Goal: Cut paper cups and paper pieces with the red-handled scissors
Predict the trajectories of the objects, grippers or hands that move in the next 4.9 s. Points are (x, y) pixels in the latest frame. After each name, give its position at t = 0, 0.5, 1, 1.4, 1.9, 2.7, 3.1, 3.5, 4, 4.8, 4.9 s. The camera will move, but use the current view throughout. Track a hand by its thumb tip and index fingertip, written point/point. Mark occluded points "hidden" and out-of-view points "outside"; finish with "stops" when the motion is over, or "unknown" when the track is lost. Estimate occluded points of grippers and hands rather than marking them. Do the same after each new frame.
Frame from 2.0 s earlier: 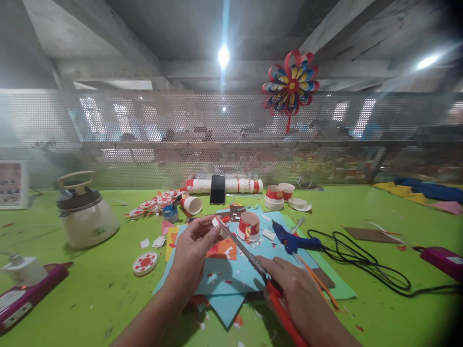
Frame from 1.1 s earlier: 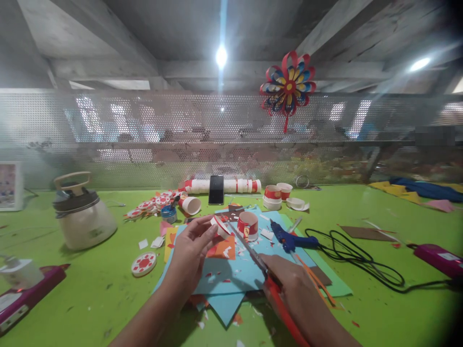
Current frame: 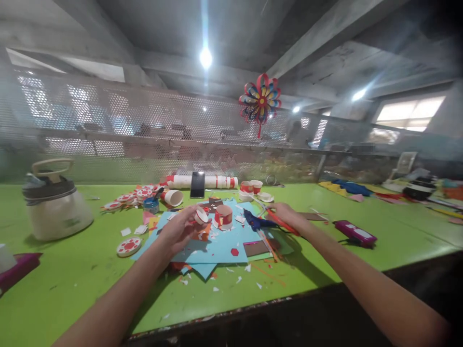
large scissors with red and yellow handles: (271, 213) (269, 218) (275, 216) (284, 215) (281, 215) (301, 212) (289, 213) (283, 208) (256, 231) (247, 234) (247, 235)
white paper cup bottom with red trim: (202, 216) (199, 217) (203, 219) (207, 227) (205, 231) (205, 232) (206, 233) (209, 231) (199, 226) (188, 229) (184, 226)
left hand: (201, 208)/(202, 208) (199, 208)/(204, 209) (207, 216)/(209, 208) (213, 237)/(213, 216) (214, 242)/(209, 226) (212, 234)/(208, 221) (214, 236)/(209, 227) (217, 236)/(211, 226) (210, 229)/(202, 221) (191, 219)/(188, 221) (184, 215)/(184, 218)
right hand: (263, 212)/(264, 211) (266, 220)/(268, 216) (272, 218)/(275, 211) (280, 216)/(284, 211) (276, 215)/(280, 208) (293, 209)/(293, 206) (284, 212)/(284, 210) (279, 207)/(279, 203) (247, 223)/(249, 221) (249, 232)/(253, 227) (249, 233)/(253, 228)

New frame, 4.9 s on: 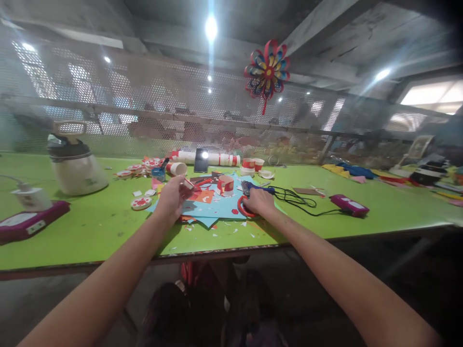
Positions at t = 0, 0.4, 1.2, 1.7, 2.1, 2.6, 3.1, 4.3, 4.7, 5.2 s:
large scissors with red and yellow handles: (245, 198) (248, 199) (252, 183) (252, 183) (252, 183) (252, 183) (252, 183) (249, 200) (254, 180) (236, 167)
white paper cup bottom with red trim: (187, 184) (194, 163) (206, 173) (207, 177) (209, 177) (217, 179) (218, 178) (206, 168) (201, 162) (201, 164)
left hand: (187, 175)/(188, 178) (195, 155)/(197, 154) (208, 175)/(209, 164) (205, 171)/(210, 176) (210, 173)/(211, 172) (220, 189)/(218, 168) (220, 185)/(223, 170) (205, 162)/(207, 161) (205, 164)/(203, 160) (205, 162)/(202, 160)
right hand: (247, 200)/(251, 196) (247, 199)/(250, 196) (226, 177)/(229, 184) (225, 185)/(223, 188) (224, 186)/(219, 185) (220, 185)/(219, 185) (221, 188)/(219, 191) (250, 205)/(250, 198) (255, 190)/(254, 189) (240, 181)/(234, 171)

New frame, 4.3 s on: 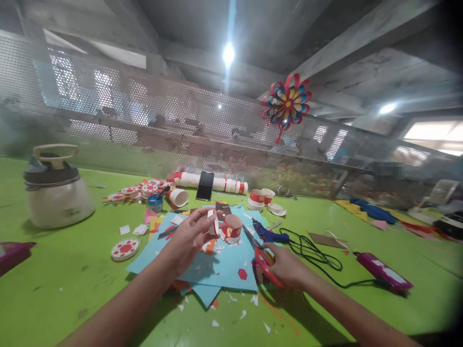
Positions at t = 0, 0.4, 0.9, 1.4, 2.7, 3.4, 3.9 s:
large scissors with red and yellow handles: (259, 253) (272, 238) (251, 221) (256, 249) (250, 263) stops
white paper cup bottom with red trim: (214, 223) (209, 212) (208, 215) (207, 209) (206, 218) stops
left hand: (213, 216)/(216, 211) (213, 217)/(211, 206) (213, 215)/(210, 207) (214, 219)/(211, 198) (209, 221)/(215, 213) (211, 221)/(219, 211) (210, 221)/(217, 207)
right hand: (261, 263)/(261, 249) (274, 257)/(271, 252) (256, 245)/(248, 226) (252, 266)/(247, 250) (247, 279)/(237, 262) (246, 279)/(237, 267) (250, 270)/(240, 265)

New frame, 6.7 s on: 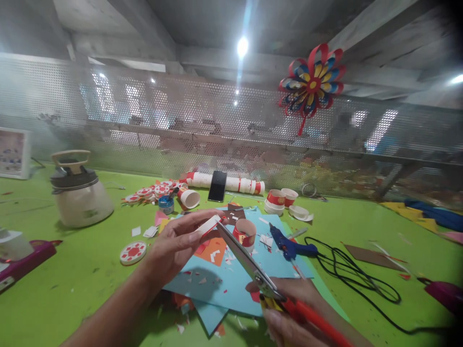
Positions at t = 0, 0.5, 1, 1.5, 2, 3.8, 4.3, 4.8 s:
large scissors with red and yellow handles: (271, 291) (268, 291) (266, 290) (263, 281) (263, 286) hidden hidden (267, 298)
white paper cup bottom with red trim: (209, 226) (210, 227) (208, 224) (205, 223) (210, 227) (205, 228) (207, 237) (208, 237)
left hand: (201, 236)/(216, 213) (202, 236)/(219, 214) (199, 237)/(215, 212) (214, 236)/(210, 210) (220, 244)/(219, 209) (195, 220)/(216, 225) (201, 224)/(215, 239) (201, 224)/(221, 238)

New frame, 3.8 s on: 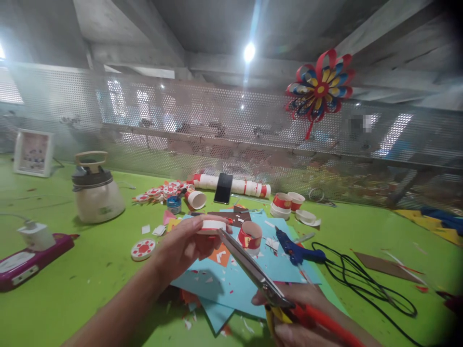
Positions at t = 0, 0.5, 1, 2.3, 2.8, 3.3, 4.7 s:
large scissors with red and yellow handles: hidden hidden (274, 299) (270, 301) (269, 292) (273, 281) (274, 284)
white paper cup bottom with red trim: (214, 227) (216, 236) (217, 235) (219, 231) (215, 227) (219, 226) (220, 227)
left hand: (205, 219)/(225, 225) (210, 223)/(224, 238) (211, 223)/(229, 238) (205, 227)/(229, 221) (225, 245)/(226, 208) (232, 243)/(226, 207) (231, 240)/(227, 208)

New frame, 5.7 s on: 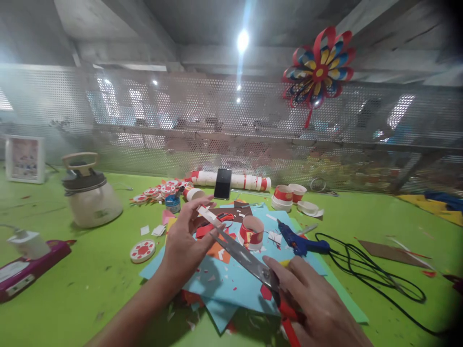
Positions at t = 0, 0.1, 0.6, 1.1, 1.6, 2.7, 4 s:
large scissors with red and yellow handles: (271, 280) (271, 277) (273, 275) (279, 276) (293, 254) (290, 256) (288, 257)
white paper cup bottom with red trim: (211, 218) (210, 218) (214, 221) (214, 223) (261, 289) (238, 247) (221, 250)
left hand: (220, 226)/(211, 203) (220, 228)/(211, 203) (217, 230)/(214, 206) (219, 229)/(217, 207) (263, 312)/(272, 271) (247, 258)/(244, 230) (211, 224)/(237, 239)
right hand: (291, 302)/(265, 265) (291, 300)/(268, 260) (288, 295)/(270, 255) (276, 297)/(264, 267) (282, 275)/(272, 254) (282, 268)/(275, 246) (295, 266)/(280, 241)

